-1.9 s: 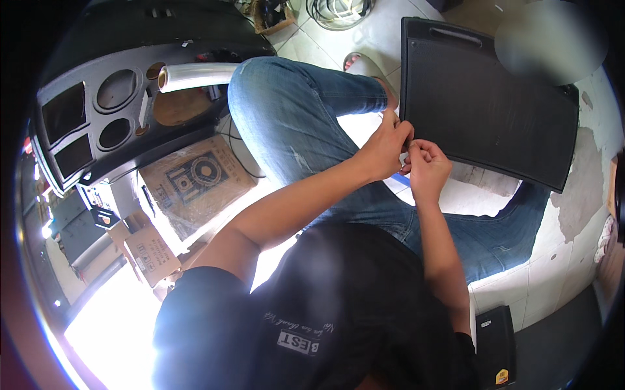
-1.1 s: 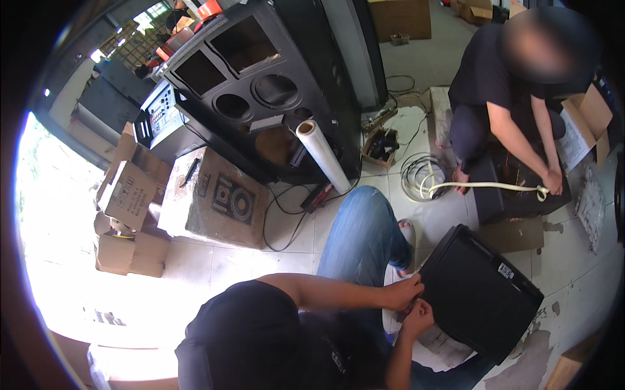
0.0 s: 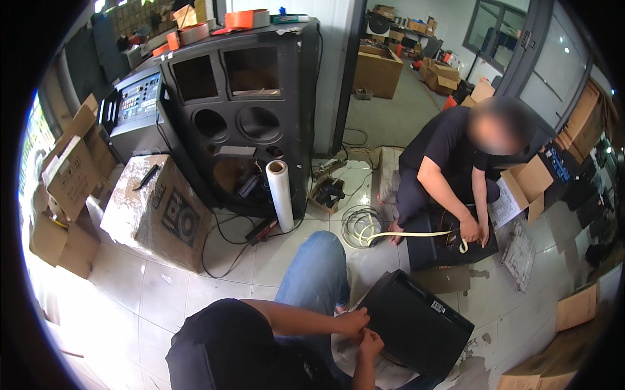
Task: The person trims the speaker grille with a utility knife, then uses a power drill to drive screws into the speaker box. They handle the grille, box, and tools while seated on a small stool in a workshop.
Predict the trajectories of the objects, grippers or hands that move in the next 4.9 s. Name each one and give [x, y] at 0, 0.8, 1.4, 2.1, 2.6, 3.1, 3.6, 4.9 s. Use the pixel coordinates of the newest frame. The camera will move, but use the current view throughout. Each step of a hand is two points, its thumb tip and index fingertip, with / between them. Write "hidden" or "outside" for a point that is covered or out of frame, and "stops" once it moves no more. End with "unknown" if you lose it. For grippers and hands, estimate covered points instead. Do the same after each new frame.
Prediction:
left hand: [358, 335]/[362, 325] [396, 339]/[397, 333] [378, 333]/[375, 327] [363, 273]/[368, 253] [342, 279]/[339, 260] [288, 271]/[285, 256] [278, 164]/[277, 171] [379, 52]/[376, 55]
right hand: [366, 329]/[364, 329] [375, 346]/[374, 348] [452, 321]/[450, 318] [456, 359]/[457, 356] [424, 353]/[423, 353] [396, 310]/[400, 313] [413, 208]/[415, 219] [424, 56]/[426, 58]

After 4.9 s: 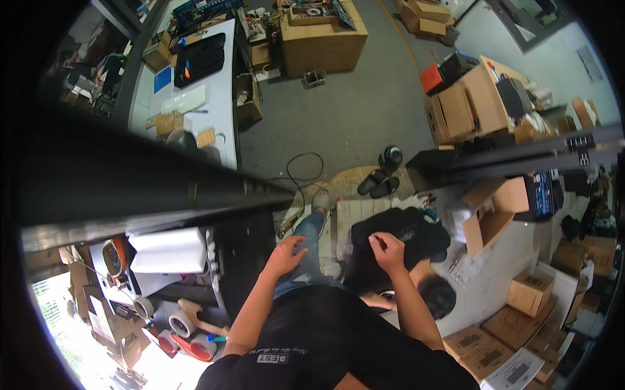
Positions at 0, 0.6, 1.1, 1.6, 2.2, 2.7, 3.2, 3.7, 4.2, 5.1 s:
left hand: [308, 248]/[305, 236] [293, 142]/[294, 145] [343, 73]/[336, 75] [360, 61]/[356, 68] outside outside outside outside outside outside
right hand: [373, 236]/[376, 234] [404, 210]/[405, 214] [442, 66]/[443, 71] [447, 48]/[449, 53] outside/[431, 2] outside outside [258, 15]/[257, 17] [250, 24]/[249, 24] outside

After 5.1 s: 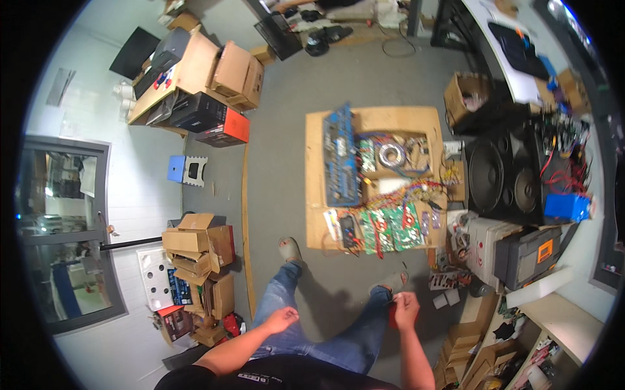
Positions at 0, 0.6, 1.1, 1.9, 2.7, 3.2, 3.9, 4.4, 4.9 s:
long dark screw: [401, 288] [253, 187] [297, 77] outside outside outside outside outside outside
left hand: [296, 315]/[295, 312] [195, 227]/[198, 227] [206, 149]/[209, 149] [278, 1]/[279, 2] outside outside outside outside outside
right hand: [401, 294]/[400, 295] [251, 191]/[256, 190] [249, 65]/[255, 70] outside outside outside outside outside outside

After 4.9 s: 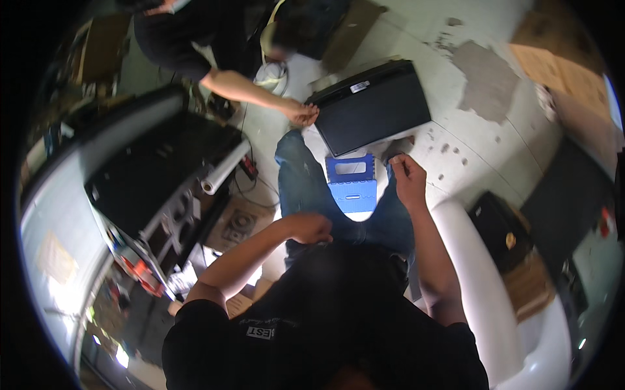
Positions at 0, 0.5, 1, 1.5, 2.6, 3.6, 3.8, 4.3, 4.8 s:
long dark screw: [390, 160] [384, 112] [376, 124] [350, 147] [340, 147] [338, 148] [338, 148] [338, 148] [344, 146]
left hand: [330, 231]/[322, 229] [362, 141]/[354, 138] [362, 142]/[353, 137] [330, 127]/[320, 119] [327, 120]/[316, 118] stops
right hand: [394, 159]/[393, 160] [386, 115]/[383, 119] [379, 126]/[378, 130] [354, 149]/[360, 150] [343, 151]/[348, 153] [342, 151]/[348, 153] [342, 150]/[348, 152] stops

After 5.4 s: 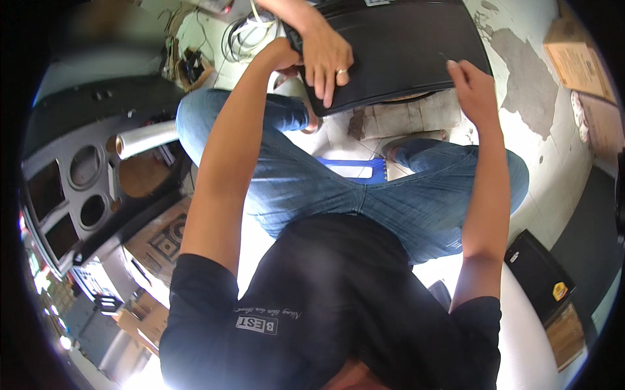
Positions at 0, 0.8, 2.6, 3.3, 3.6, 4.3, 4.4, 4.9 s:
teal cordless power drill: hidden hidden outside outside hidden [394, 181] [389, 184] [379, 189]
long dark screw: [443, 57] [401, 34] [339, 26] [402, 17] [445, 18] [471, 51] [464, 57] [443, 55]
left hand: [303, 61]/[296, 64] [291, 61]/[281, 64] unknown
right hand: [450, 63]/[455, 75] [411, 44]/[413, 44] [343, 15]/[343, 18] [413, 32]/[409, 27] [456, 23]/[450, 12] [460, 54]/outside [456, 62]/outside [448, 71]/outside

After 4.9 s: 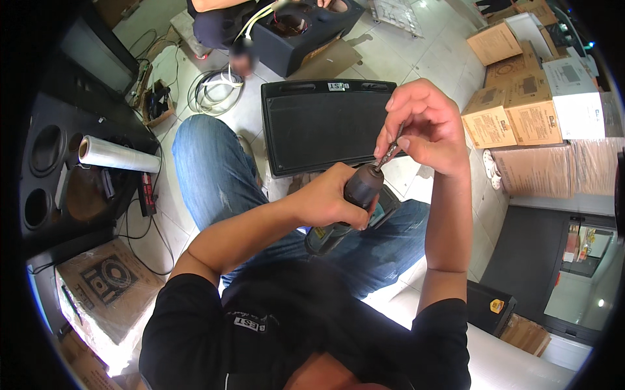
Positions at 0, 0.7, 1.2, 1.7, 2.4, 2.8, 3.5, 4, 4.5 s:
teal cordless power drill: [353, 208] [339, 201] [334, 200] [335, 199] [331, 199] [331, 200] [325, 190] [323, 196] [327, 170]
long dark screw: [399, 134] [363, 133] [353, 126] [354, 125] [347, 121] [346, 120] [305, 103] [297, 120] [303, 111]
left hand: [365, 227]/[367, 213] [352, 205]/[356, 194] [348, 204]/[352, 194] [346, 210]/[352, 194] [344, 206]/[350, 191] [343, 204]/[349, 191] [333, 175]/[334, 159] [290, 125]/[307, 129] [303, 118]/[315, 121]
right hand: [400, 141]/[388, 96] [362, 136]/[366, 103] [357, 122]/[356, 111] [358, 117]/[359, 100] [351, 126]/[353, 103] [349, 127]/[353, 112] [343, 214]/[336, 168] [336, 219]/[331, 185] [324, 186]/[323, 177]

